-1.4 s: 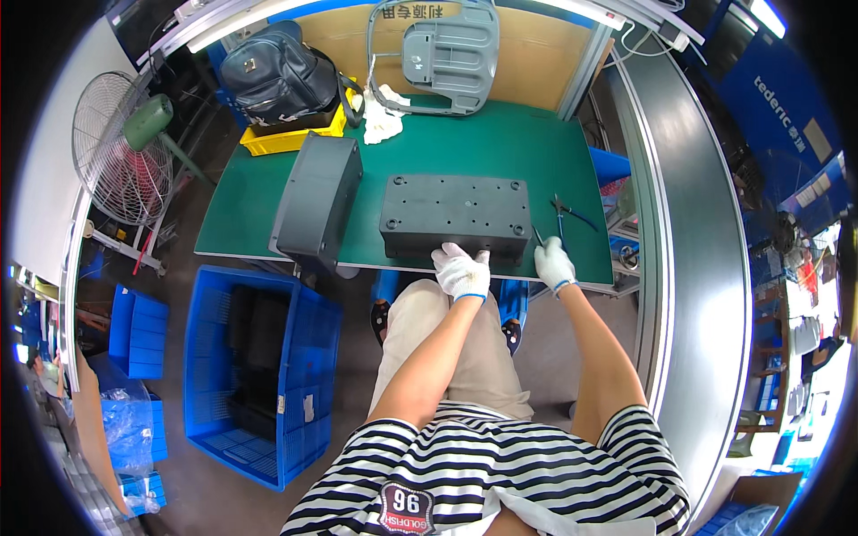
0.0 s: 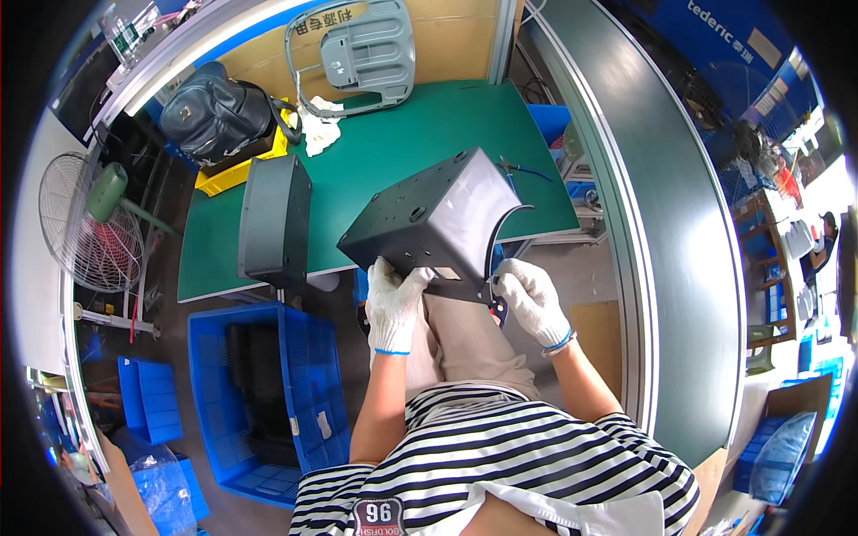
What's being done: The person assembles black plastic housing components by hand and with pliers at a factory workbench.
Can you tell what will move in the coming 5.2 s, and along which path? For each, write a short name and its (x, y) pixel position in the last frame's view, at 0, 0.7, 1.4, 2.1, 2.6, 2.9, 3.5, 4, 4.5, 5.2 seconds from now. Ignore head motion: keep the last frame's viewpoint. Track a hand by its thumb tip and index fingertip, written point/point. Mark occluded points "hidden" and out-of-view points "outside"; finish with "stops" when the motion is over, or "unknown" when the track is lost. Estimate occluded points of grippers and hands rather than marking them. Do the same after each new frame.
black plastic housing: (432, 221) (401, 207) (409, 168) (412, 216) stops
small metal trimming knife: (493, 279) hidden hidden (431, 223) (429, 224) (430, 221) (412, 206) (431, 190) (419, 197) (427, 189)
left hand: (420, 271)/(405, 255) (422, 249)/(390, 249) (406, 207)/(419, 220) (383, 247)/(415, 245) (386, 246)/(414, 243) (385, 247)/(414, 244) (385, 247)/(415, 243) (384, 248)/(417, 243) (379, 255)/(417, 255) (376, 252)/(418, 253)
right hand: (500, 281)/(499, 294) (488, 261)/(493, 263) (566, 228)/(555, 226) (442, 223)/(454, 218) (441, 222)/(453, 218) (441, 220)/(454, 217) (416, 223)/(426, 215) (444, 203)/(451, 203) (428, 219)/(433, 211) (441, 204)/(446, 205)

